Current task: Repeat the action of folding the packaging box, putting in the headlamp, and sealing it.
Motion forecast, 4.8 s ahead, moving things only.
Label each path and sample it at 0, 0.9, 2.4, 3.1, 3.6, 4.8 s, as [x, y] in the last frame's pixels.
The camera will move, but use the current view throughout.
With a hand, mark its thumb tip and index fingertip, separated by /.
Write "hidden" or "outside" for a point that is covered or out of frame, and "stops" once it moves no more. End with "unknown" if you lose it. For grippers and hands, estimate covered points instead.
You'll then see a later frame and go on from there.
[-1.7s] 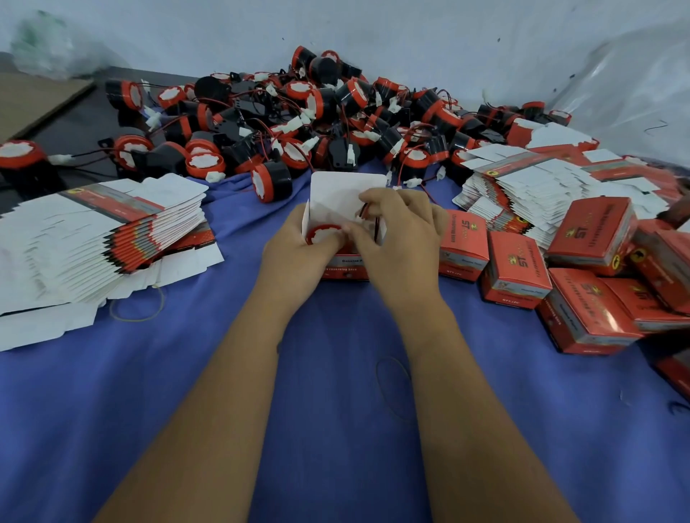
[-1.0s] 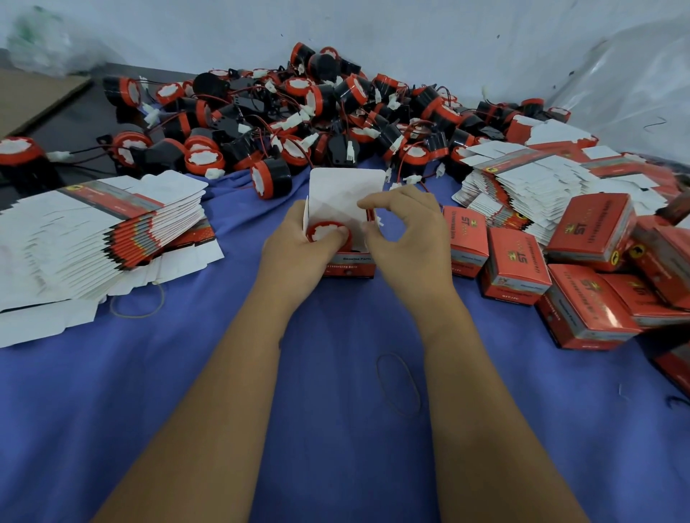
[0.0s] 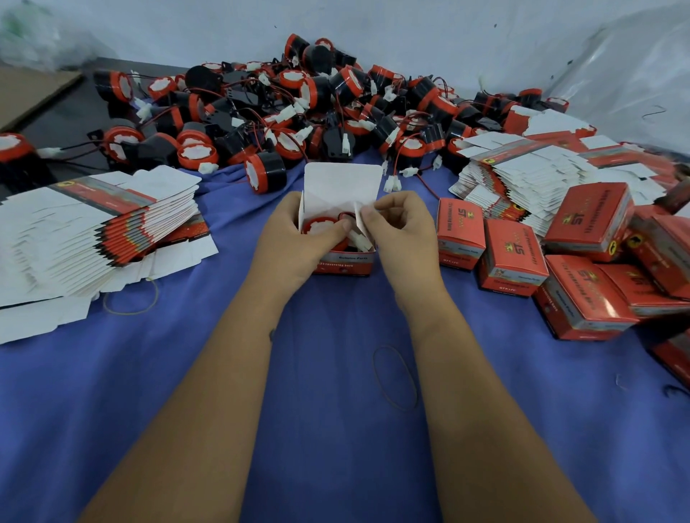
left hand: [346, 224]/[330, 202] [368, 227]/[329, 199] [310, 228]/[315, 203] [329, 227]/[332, 199] [320, 220]/[329, 200] [327, 235]/[334, 211]
right hand: [366, 208]/[373, 208] [361, 208]/[357, 210] [378, 245]/[350, 212] [347, 231]/[353, 202] [357, 222]/[350, 200] [357, 242]/[357, 223]

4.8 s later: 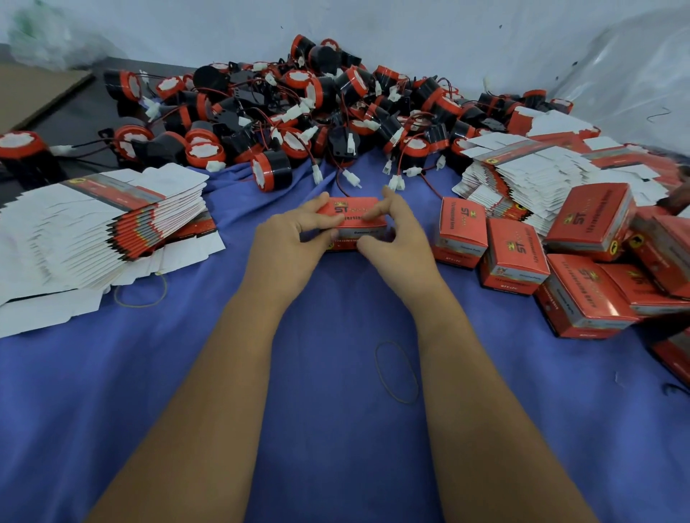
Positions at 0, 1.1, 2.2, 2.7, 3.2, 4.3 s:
red headlamp packaging box: [350, 221] [499, 194] stops
red headlamp packaging box: [115, 193] [115, 193] [184, 220] [224, 223] [286, 227] [370, 209]
left hand: [331, 232]/[339, 209] [246, 230]/[228, 217] [242, 229]/[235, 200] [246, 201]/[237, 182] [250, 206]/[262, 201] [371, 252]/[348, 172]
right hand: [361, 239]/[361, 221] [322, 242]/[319, 207] [328, 242]/[325, 236] [275, 271]/[263, 224] [288, 262]/[311, 211] [430, 177]/[398, 207]

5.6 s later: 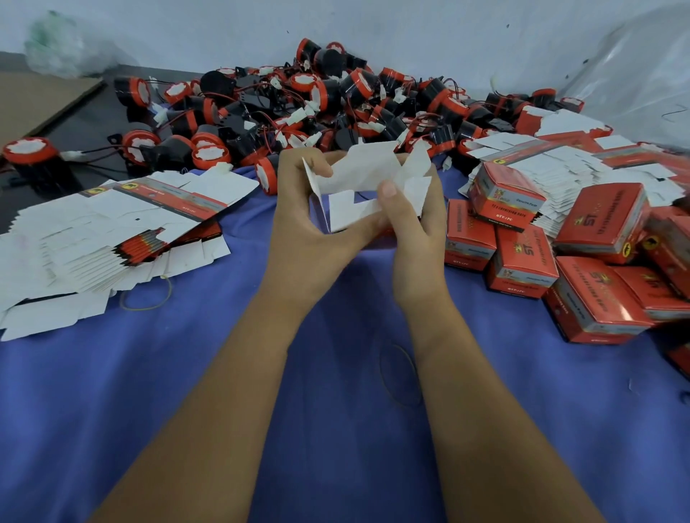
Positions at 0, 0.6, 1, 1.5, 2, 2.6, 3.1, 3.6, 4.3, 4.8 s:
red headlamp packaging box: [367, 194] [358, 210] [355, 214] [354, 219] [359, 223] [353, 233] [351, 217] [355, 232] [208, 170] [228, 172]
red and black headlamp: [268, 175] [268, 175] [268, 175] [268, 175] [268, 175] [268, 175] [268, 175] [268, 175] [273, 174] [309, 186]
left hand: [387, 209]/[333, 174] [331, 190]/[336, 178] [340, 190]/[339, 181] [332, 209]/[345, 173] [333, 210]/[347, 174] [331, 206]/[348, 208] [337, 202]/[336, 167] [364, 201]/[300, 175] [232, 173]/[193, 188] [251, 177]/[204, 185]
right hand: [380, 186]/[385, 161] [376, 187]/[372, 172] [372, 190]/[364, 185] [363, 219]/[365, 194] [371, 199]/[362, 182] [365, 217]/[362, 208] [385, 184]/[366, 188] [372, 205]/[360, 205] [286, 186]/[260, 132] [303, 202]/[311, 166]

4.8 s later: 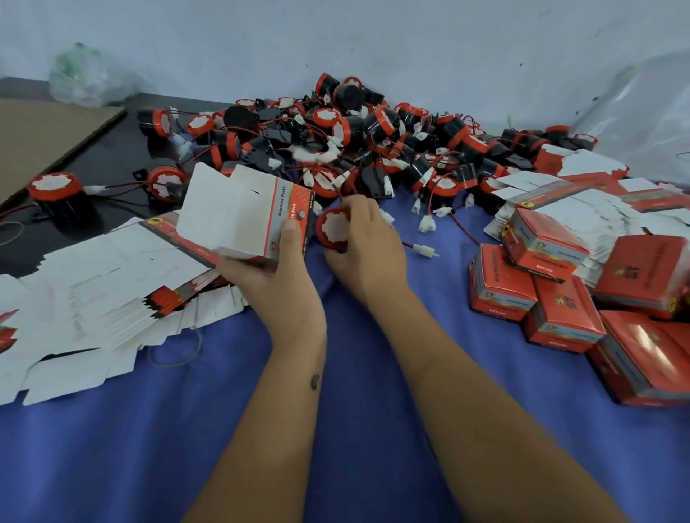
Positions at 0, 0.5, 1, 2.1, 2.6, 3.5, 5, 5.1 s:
red headlamp packaging box: [262, 218] [367, 234] [377, 260] [379, 271] [386, 276] [390, 274] [386, 292] [390, 285]
red and black headlamp: [337, 228] [458, 226] [383, 253] [360, 268] [369, 271] [363, 268] hidden hidden
left hand: [286, 225]/[235, 230] [390, 254]/[349, 234] [376, 280]/[364, 244] [374, 254]/[330, 216] [374, 261]/[384, 251] [393, 243]/[384, 234] [358, 265]/[377, 253] [375, 282]/[382, 255]
right hand: [331, 244]/[340, 208] [426, 242]/[486, 209] [372, 279]/[390, 219] [438, 205]/[425, 217] [383, 223]/[369, 244] [404, 282]/[406, 294] [421, 277]/[397, 267] [400, 285]/[391, 261]

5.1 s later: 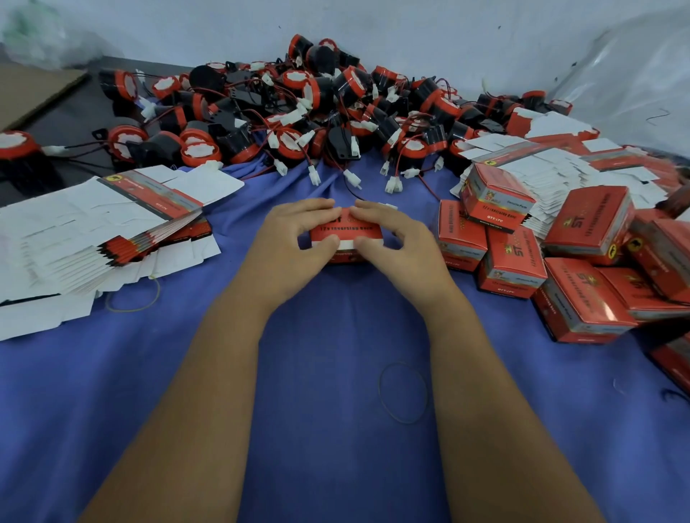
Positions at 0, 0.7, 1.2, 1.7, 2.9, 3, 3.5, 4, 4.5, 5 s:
red headlamp packaging box: [345, 234] [342, 239] [347, 232] [347, 227] [495, 202] stops
red headlamp packaging box: [150, 195] [150, 195] [150, 195] [150, 195] [150, 195] [155, 188] [246, 188] [338, 180] [337, 179] [354, 189]
left hand: [333, 234]/[341, 208] [329, 227]/[339, 201] [328, 233]/[336, 199] [324, 237]/[340, 206] [248, 204]/[268, 180] [213, 216]/[210, 177] [250, 188]/[280, 178] [305, 159]/[276, 154] [313, 165]/[324, 134] [310, 162]/[315, 126]
right hand: [358, 237]/[350, 214] [345, 228]/[350, 207] [364, 230]/[363, 224] [368, 241]/[357, 235] [306, 216]/[302, 180] [299, 230]/[300, 203] [315, 219]/[336, 162] [397, 205]/[384, 194] [337, 200]/[350, 165] [357, 180]/[375, 149]

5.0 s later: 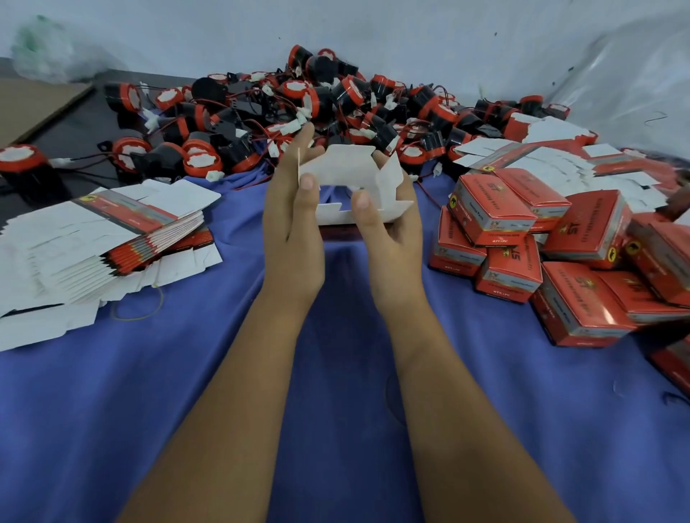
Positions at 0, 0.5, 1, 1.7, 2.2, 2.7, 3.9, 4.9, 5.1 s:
red headlamp packaging box: [351, 197] [356, 220] [348, 223] [348, 229] [363, 229] [329, 188] [269, 182] [292, 179] [315, 185]
red and black headlamp: [412, 157] [412, 157] [412, 157] [412, 157] [412, 157] [412, 157] [373, 197] [371, 203] [369, 207]
left hand: [308, 172]/[312, 137] [325, 191]/[348, 170] [327, 209]/[334, 170] [334, 218]/[344, 181] [348, 195]/[315, 171] [332, 199]/[306, 190] [280, 188]/[263, 192] [294, 187]/[285, 184] [316, 186]/[311, 191]
right hand: [354, 189]/[372, 158] [366, 203]/[374, 191] [365, 199]/[353, 175] [356, 223]/[358, 199] [386, 206]/[373, 195] [368, 208]/[368, 181] [355, 245]/[332, 252] [391, 226]/[402, 189] [394, 213]/[399, 178]

